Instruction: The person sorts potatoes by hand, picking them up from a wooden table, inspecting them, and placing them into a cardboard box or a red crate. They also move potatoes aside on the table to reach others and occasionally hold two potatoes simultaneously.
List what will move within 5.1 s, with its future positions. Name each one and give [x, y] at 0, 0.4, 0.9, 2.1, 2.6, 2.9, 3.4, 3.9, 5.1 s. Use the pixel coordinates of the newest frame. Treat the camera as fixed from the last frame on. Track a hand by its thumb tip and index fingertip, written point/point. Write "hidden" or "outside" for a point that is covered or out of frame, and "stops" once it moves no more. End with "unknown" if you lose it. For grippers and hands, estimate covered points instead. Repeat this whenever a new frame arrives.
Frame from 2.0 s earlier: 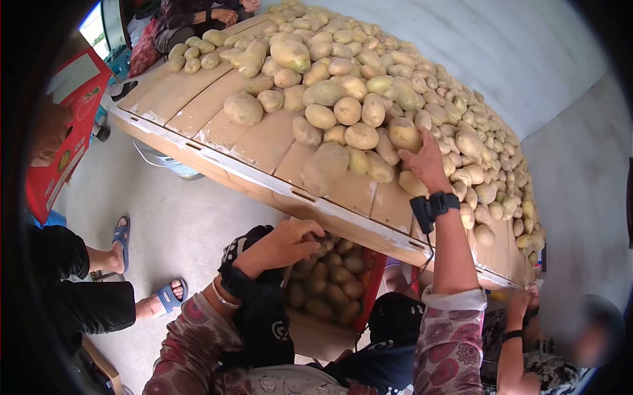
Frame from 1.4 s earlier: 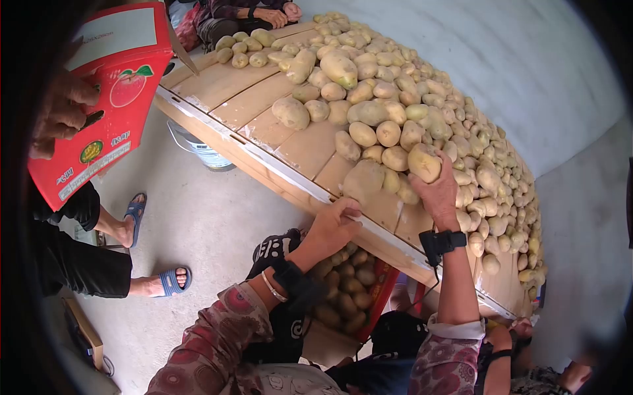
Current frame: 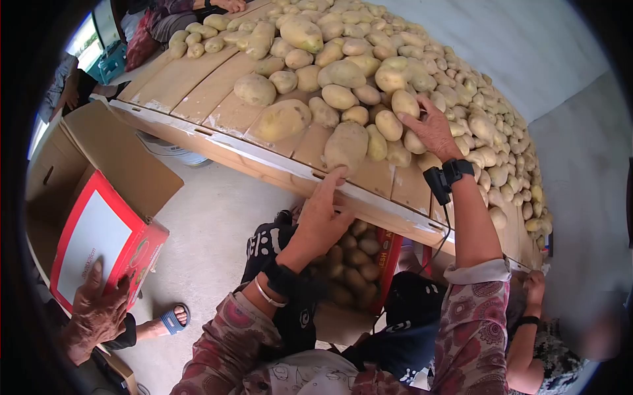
pale oblong potato: hidden [422, 160] [429, 168] [386, 275] [388, 282] [381, 254] [377, 249] [400, 257] hidden
left hand: [349, 210]/[344, 169] [362, 209]/[356, 170] [350, 212]/[352, 172] [398, 283]/[395, 262] [397, 269]/[403, 256] [383, 270]/[384, 231] [386, 263]/[372, 231] [376, 279]/[386, 254] [348, 260]/[357, 235]
right hand: [401, 115]/[410, 100] [418, 169]/[434, 143] [418, 178]/[434, 163] [403, 250]/[384, 243] [415, 229]/[409, 223] [388, 254]/[388, 237] [386, 279]/[395, 252] [405, 263]/[399, 247] [371, 277]/[372, 269]

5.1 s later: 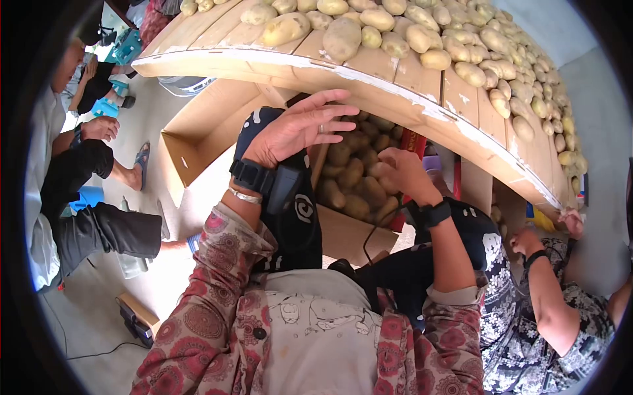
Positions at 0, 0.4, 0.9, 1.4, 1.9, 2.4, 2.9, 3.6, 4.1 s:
smooth oval potato: [470, 73] [470, 73] [470, 72] [460, 79] [451, 157] [401, 150] [376, 122] [373, 139] [368, 136]
left hand: [330, 108]/[346, 96] [336, 112]/[349, 100] [341, 112]/[352, 104] [335, 102]/[347, 98] [334, 107]/[349, 99] [376, 137]/[389, 152] [377, 129]/[382, 109] [371, 131]/[381, 131] [368, 155]/[379, 116]
right hand: [380, 166]/[382, 159] [391, 134]/[390, 141] [470, 81]/[481, 64] [456, 86]/[464, 76] [473, 145]/[457, 131] [421, 130]/[399, 128] [424, 122]/[392, 120] [384, 136]/[380, 121] [391, 131]/[376, 126]

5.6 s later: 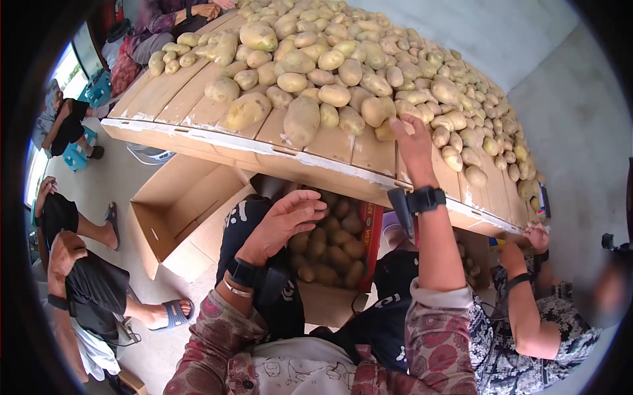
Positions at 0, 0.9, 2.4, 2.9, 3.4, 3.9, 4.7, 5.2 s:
plump tan potato: [373, 111] [365, 141] [339, 205] [343, 203] [345, 209] [345, 220] hidden hidden
left hand: [311, 209]/[318, 197] [319, 213]/[326, 203] [331, 218]/[331, 192] [324, 207]/[328, 181] [330, 209]/[336, 188] [324, 216]/[332, 189] [314, 207]/[320, 189] [314, 206]/[320, 189]
right hand: [392, 120]/[404, 119] [356, 151]/[372, 135] [359, 200]/[345, 190] [357, 212]/[352, 187] [365, 202]/[354, 191] [355, 213]/[342, 201] [345, 222]/[345, 218] [388, 159]/[391, 151]

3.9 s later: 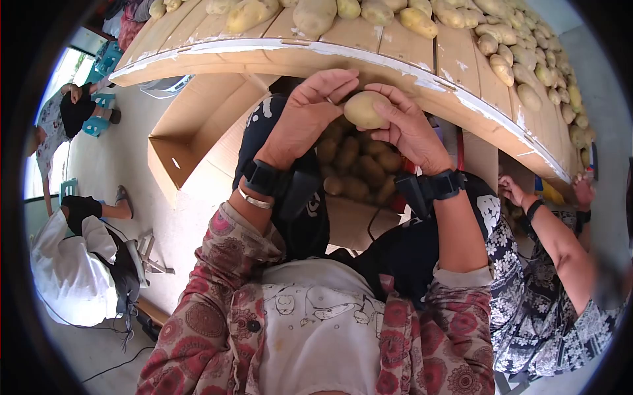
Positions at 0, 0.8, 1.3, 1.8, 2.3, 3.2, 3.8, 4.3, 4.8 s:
yellow oblong potato: [418, 23] [418, 23] [418, 23] [416, 26] [359, 108] [355, 102] [344, 108] [345, 155] hidden
left hand: [340, 104]/[349, 71] [326, 92]/[335, 73] [325, 90]/[334, 73] [320, 83]/[329, 66] [337, 85]/[361, 99] [336, 88]/[351, 83] [335, 99]/[343, 74] [317, 85]/[326, 69] [325, 92]/[334, 78]
right hand: [379, 101]/[365, 90] [372, 121]/[374, 116] [422, 43]/[424, 34] [416, 32]/[428, 21] [379, 114]/[374, 92] [371, 109]/[363, 88] [359, 106]/[350, 95] [342, 159]/[339, 146] [349, 137]/[347, 124]

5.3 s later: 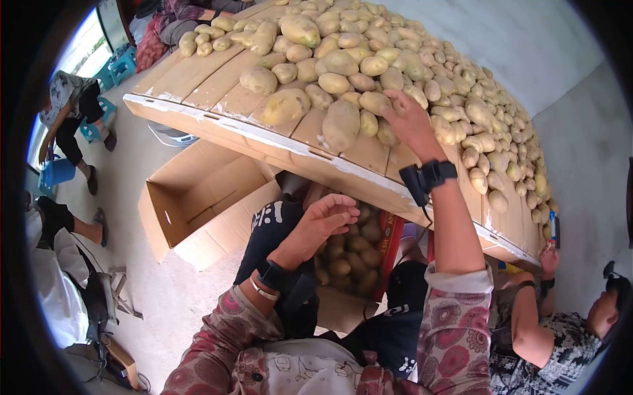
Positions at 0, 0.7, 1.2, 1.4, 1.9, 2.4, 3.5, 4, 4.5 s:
rounded beige potato: [375, 102] [388, 114] [422, 137] [433, 158] [375, 218] [373, 223] [395, 216] [373, 241] hidden
left hand: [348, 214]/[354, 204] [343, 208]/[336, 176] [356, 218]/[350, 188] [357, 220]/[353, 192] [359, 209]/[371, 210] [368, 235]/[376, 209] [357, 213]/[358, 185] [345, 199]/[353, 185] [343, 202]/[351, 189]
right hand: [381, 107]/[388, 94] [377, 124]/[384, 107] [415, 140]/[421, 126] [431, 161]/[438, 147] [380, 225]/[379, 202] [390, 220]/[378, 211] [400, 219]/[397, 200] [381, 241]/[383, 224] [438, 207]/[432, 209]

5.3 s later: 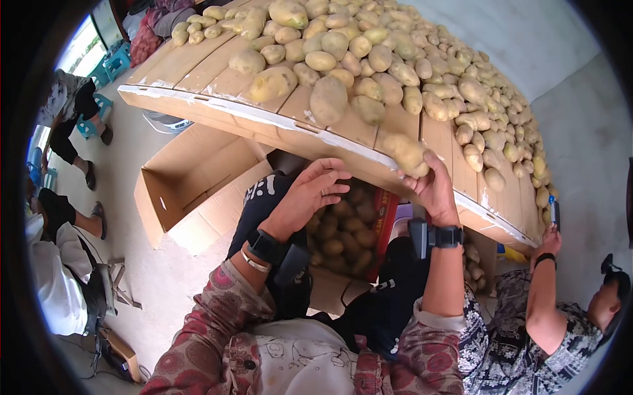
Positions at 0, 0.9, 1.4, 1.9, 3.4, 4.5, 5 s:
lumpy elongated potato: [405, 154] [367, 190] [363, 196] [357, 186] [350, 220] [345, 211] [348, 207]
left hand: [334, 172]/[343, 164] [345, 184]/[354, 176] [342, 183]/[351, 177] [334, 171]/[355, 180] [364, 212]/[363, 213] [358, 206]/[358, 197] [358, 205]/[359, 196]
right hand: [427, 152]/[411, 147] [393, 177]/[370, 176] [385, 182]/[360, 192] [376, 192]/[374, 175] [355, 188]/[350, 197] [356, 183]/[353, 188] [360, 182]/[357, 188]

